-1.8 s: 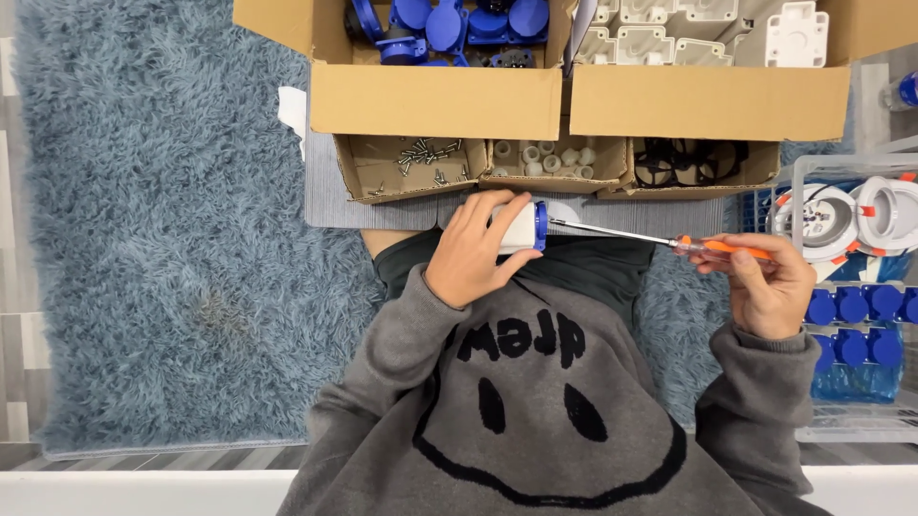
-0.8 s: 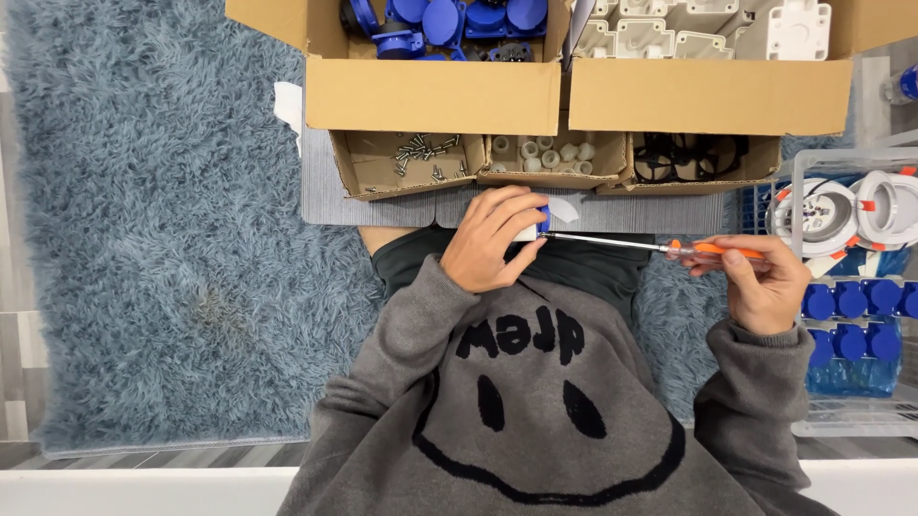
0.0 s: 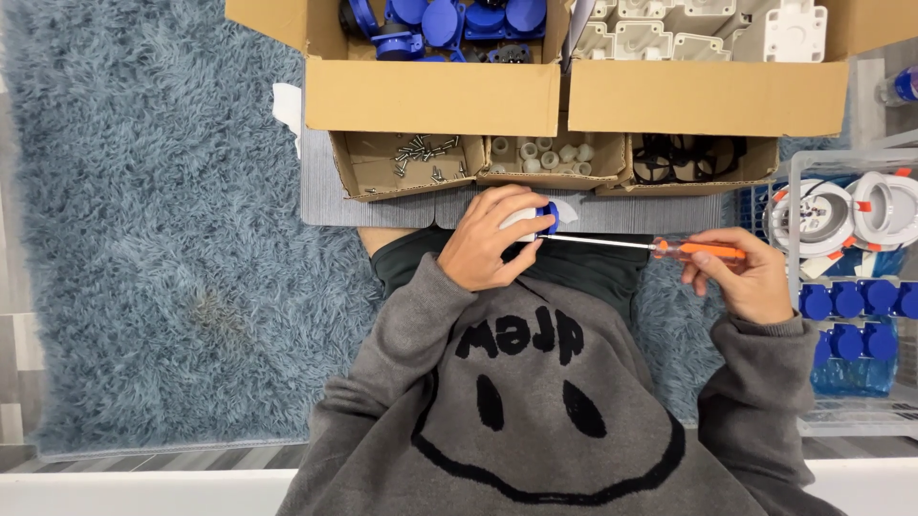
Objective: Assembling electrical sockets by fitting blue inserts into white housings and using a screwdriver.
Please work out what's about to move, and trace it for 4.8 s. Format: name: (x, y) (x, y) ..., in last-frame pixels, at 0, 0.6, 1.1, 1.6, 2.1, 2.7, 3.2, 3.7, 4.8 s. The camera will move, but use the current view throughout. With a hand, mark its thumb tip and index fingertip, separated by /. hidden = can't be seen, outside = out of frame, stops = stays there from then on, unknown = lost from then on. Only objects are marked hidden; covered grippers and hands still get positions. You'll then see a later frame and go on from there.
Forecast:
orange-handled screwdriver: (660, 247) (659, 247) (659, 249) (656, 247) (659, 248) (659, 247) (660, 249) (674, 247) (682, 239)
left hand: (534, 241)/(551, 220) (529, 243)/(548, 221) (531, 243)/(548, 221) (531, 241)/(545, 221) (532, 242)/(549, 222) (533, 246)/(550, 226) (531, 244)/(548, 226) (540, 239)/(546, 223) (516, 232)/(509, 217)
right hand: (698, 258)/(696, 240) (700, 250)/(700, 237) (698, 240)/(695, 235) (700, 237)/(689, 229) (704, 246)/(692, 228) (693, 251)/(694, 236) (696, 245)/(694, 239) (709, 262)/(723, 247) (726, 265)/(736, 242)

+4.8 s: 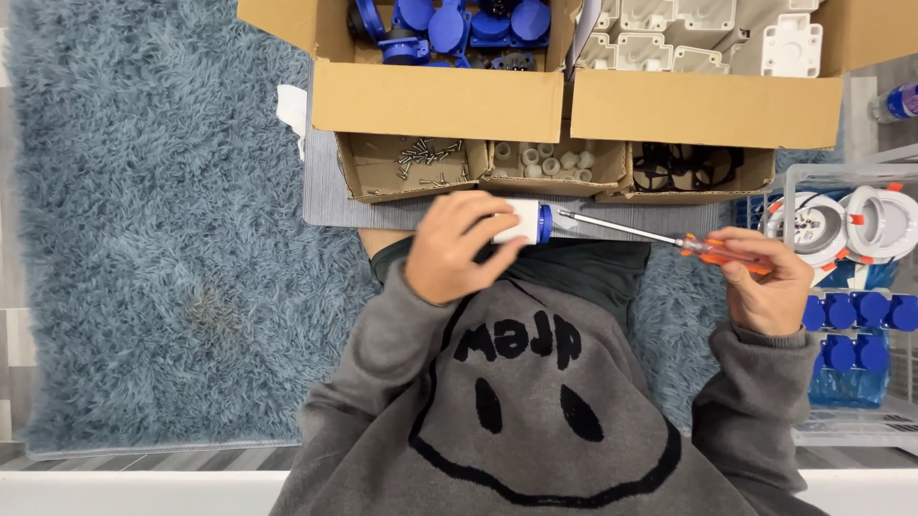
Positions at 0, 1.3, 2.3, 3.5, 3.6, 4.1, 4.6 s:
orange-handled screwdriver: (683, 244) (668, 254) (662, 256) (655, 258) stops
left hand: (519, 233)/(513, 218) (532, 239)/(547, 218) (538, 243)/(550, 222) stops
right hand: (725, 270)/(736, 247) (718, 256)/(723, 247) (715, 246)/(697, 252) (701, 243)/(687, 244) (691, 251)/(691, 245) (696, 243)/(686, 244) (686, 253)/(682, 240)

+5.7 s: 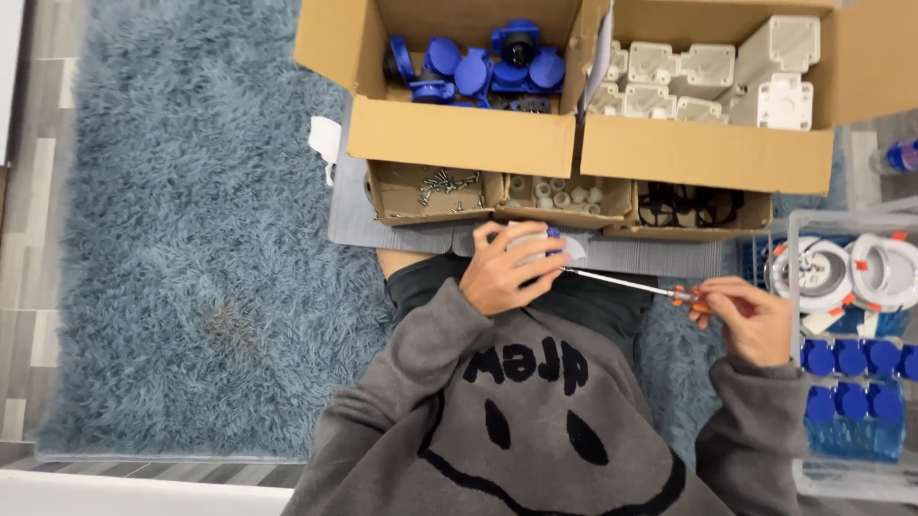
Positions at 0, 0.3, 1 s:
white socket housing with blue insert: (534, 248) (527, 258) (525, 268)
orange-handled screwdriver: (677, 295) (646, 304) (576, 315)
left hand: (555, 267)/(567, 255) (521, 265)/(531, 258) (522, 267)/(518, 253)
right hand: (710, 300)/(707, 292) (669, 321)/(671, 297) (610, 335)/(579, 308)

